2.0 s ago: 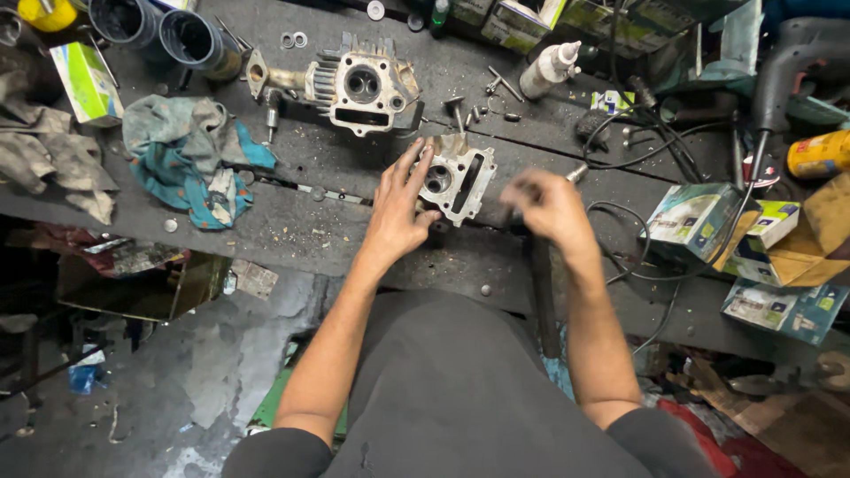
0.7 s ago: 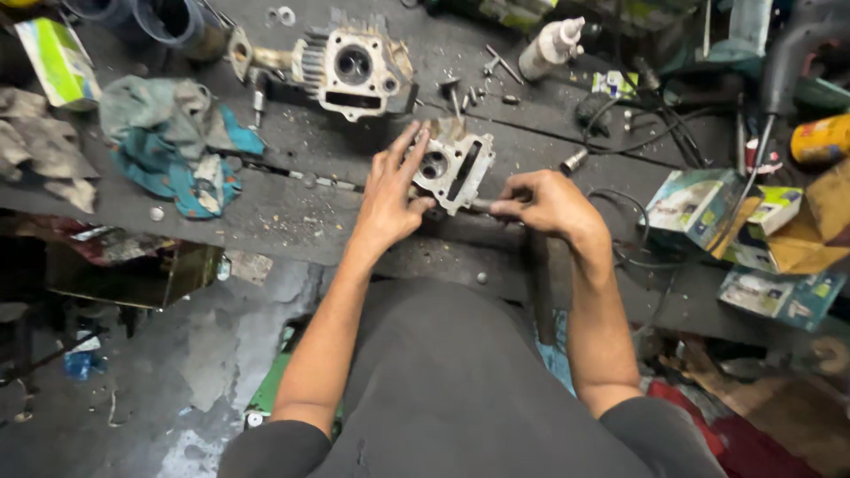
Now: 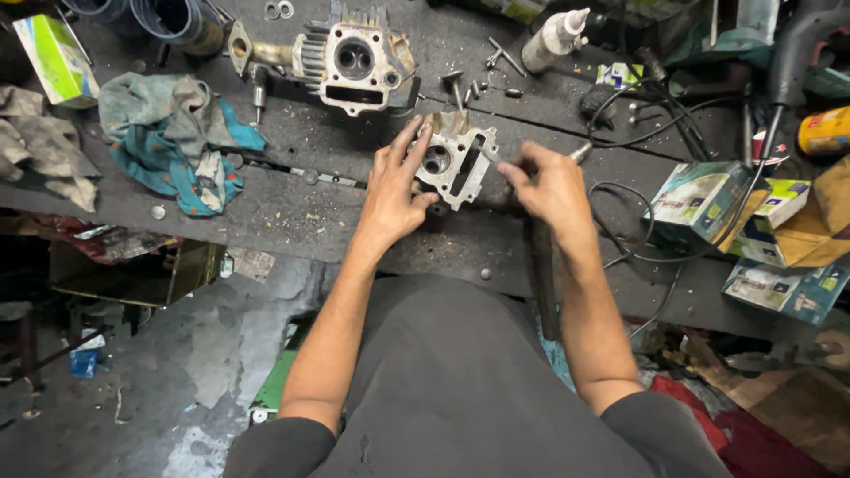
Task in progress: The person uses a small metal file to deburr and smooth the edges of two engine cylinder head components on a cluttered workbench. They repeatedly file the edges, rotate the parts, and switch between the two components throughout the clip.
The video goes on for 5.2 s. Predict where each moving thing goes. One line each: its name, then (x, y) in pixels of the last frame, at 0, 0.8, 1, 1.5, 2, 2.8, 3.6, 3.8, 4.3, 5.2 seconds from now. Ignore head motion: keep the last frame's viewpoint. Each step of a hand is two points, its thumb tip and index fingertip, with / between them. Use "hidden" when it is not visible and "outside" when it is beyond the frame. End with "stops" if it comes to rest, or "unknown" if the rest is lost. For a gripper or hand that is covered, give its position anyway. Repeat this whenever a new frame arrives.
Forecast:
small silver cylinder head: (453, 162) (450, 160) (451, 159) (454, 159) (461, 162) (449, 164) (454, 164) (460, 172) (466, 176) (466, 167)
small metal file with yellowish handle: (499, 162) (484, 190) (489, 179) (482, 189) (508, 191) (508, 187) (547, 162) (499, 201) (511, 179) (500, 213)
left hand: (435, 204)/(428, 124) (433, 203)/(427, 124) (434, 202)/(427, 123) (436, 199)/(416, 122) (422, 166)/(421, 123) (456, 210)/(410, 132) (429, 199)/(443, 119) (421, 176)/(474, 125) (423, 172)/(484, 133) (502, 208)/(490, 133)
right hand: (497, 180)/(509, 176) (491, 198)/(501, 200) (489, 186)/(503, 186) (479, 181)/(492, 178) (514, 192)/(522, 181) (507, 198)/(515, 189) (538, 174)/(544, 167) (511, 202)/(516, 188) (510, 191)/(514, 181) (495, 216)/(519, 204)

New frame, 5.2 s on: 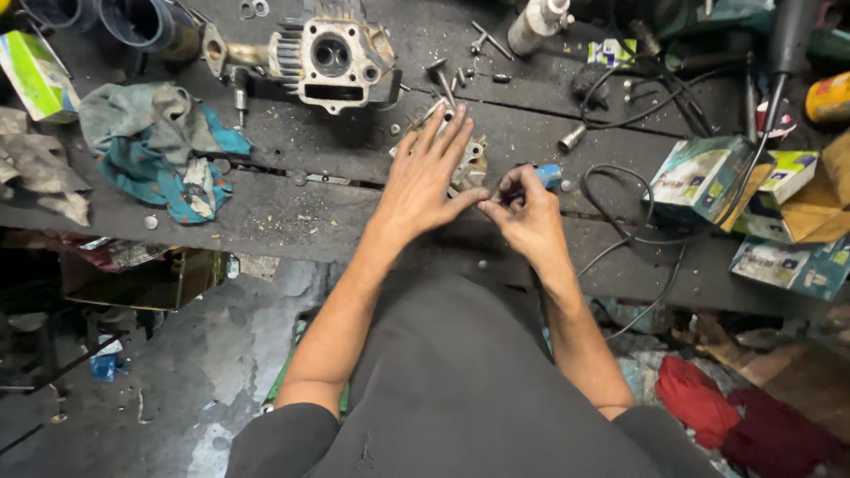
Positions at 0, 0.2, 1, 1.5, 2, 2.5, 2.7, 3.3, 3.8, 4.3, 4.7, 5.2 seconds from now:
small metal file with yellowish handle: (486, 200) (484, 200) (486, 195) (495, 198) (492, 203) (491, 198) (491, 194) (497, 182) (488, 195) (494, 183) (489, 198) (491, 187)
left hand: (485, 196)/(467, 120) (478, 195)/(469, 126) (482, 188)/(472, 141) (489, 194)/(480, 139) (489, 198)/(477, 127) (488, 194)/(481, 123) (487, 192)/(484, 122) (493, 176)/(481, 129) (485, 190)/(483, 133) (491, 177)/(479, 141) (486, 193)/(484, 137) (487, 182)/(481, 139)
right hand: (482, 205)/(504, 190) (481, 201)/(508, 192) (485, 198)/(508, 189) (496, 207)/(500, 192) (490, 210)/(496, 203) (489, 205)/(497, 201) (489, 202)/(496, 196) (496, 188)/(506, 187) (483, 201)/(497, 200) (491, 188)/(504, 187) (485, 205)/(499, 205) (490, 193)/(502, 193)

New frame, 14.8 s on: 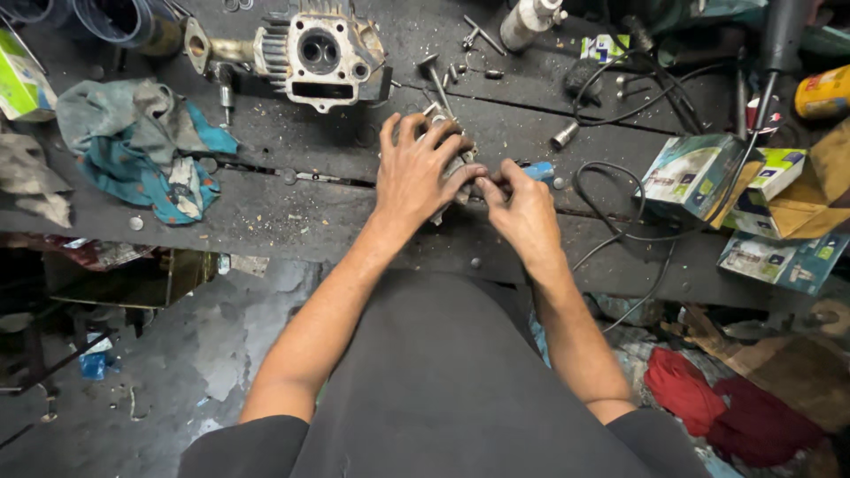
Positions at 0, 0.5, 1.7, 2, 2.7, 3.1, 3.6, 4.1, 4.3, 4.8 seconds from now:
small silver cylinder head: (433, 162) (435, 165) (431, 168) (432, 168) (432, 167) (434, 169) (435, 168) (434, 175) (432, 173) (446, 179)
small metal file with yellowish handle: (485, 177) (498, 158) (499, 170) (515, 143) (483, 207) (490, 201) (487, 201) (479, 194) (475, 205) (534, 210)
left hand: (480, 173)/(467, 140) (449, 147)/(442, 120) (430, 152)/(440, 138) (435, 156)/(445, 138) (479, 201)/(446, 140) (482, 200)/(446, 142) (480, 201)/(449, 144) (402, 170)/(386, 141) (407, 174)/(386, 145) (460, 179)/(442, 141)
right hand: (481, 185)/(496, 185) (502, 163)/(517, 162) (498, 170)/(515, 168) (517, 152)/(535, 153) (484, 213)/(496, 215) (487, 210)/(500, 212) (484, 211)/(498, 214) (491, 188)/(503, 184) (482, 193)/(493, 188) (525, 182)/(526, 162)

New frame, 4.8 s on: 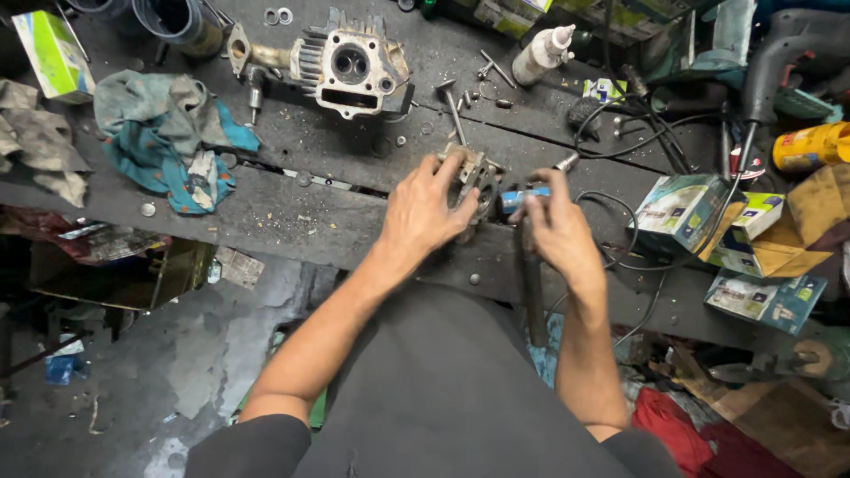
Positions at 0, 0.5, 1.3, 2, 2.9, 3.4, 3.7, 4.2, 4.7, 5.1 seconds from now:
small silver cylinder head: (458, 190) (446, 201) (455, 210) stops
small metal file with yellowish handle: (538, 223) (610, 230) (511, 239) (517, 237) (511, 238) (502, 248) (509, 231) (517, 233) (519, 226) (533, 202)
left hand: (471, 190)/(457, 154) (435, 203)/(401, 166) (443, 258)/(421, 178) (446, 259)/(422, 180) (441, 255)/(420, 180) (441, 257)/(419, 183) stops
right hand: (530, 199)/(531, 182) (579, 211)/(569, 202) (479, 219)/(485, 220) (482, 221)/(488, 222) (476, 217)/(483, 221) (474, 220)/(477, 222) (473, 216)/(477, 220) (474, 217)/(478, 220) (474, 216)/(483, 217) (479, 208)/(491, 208)

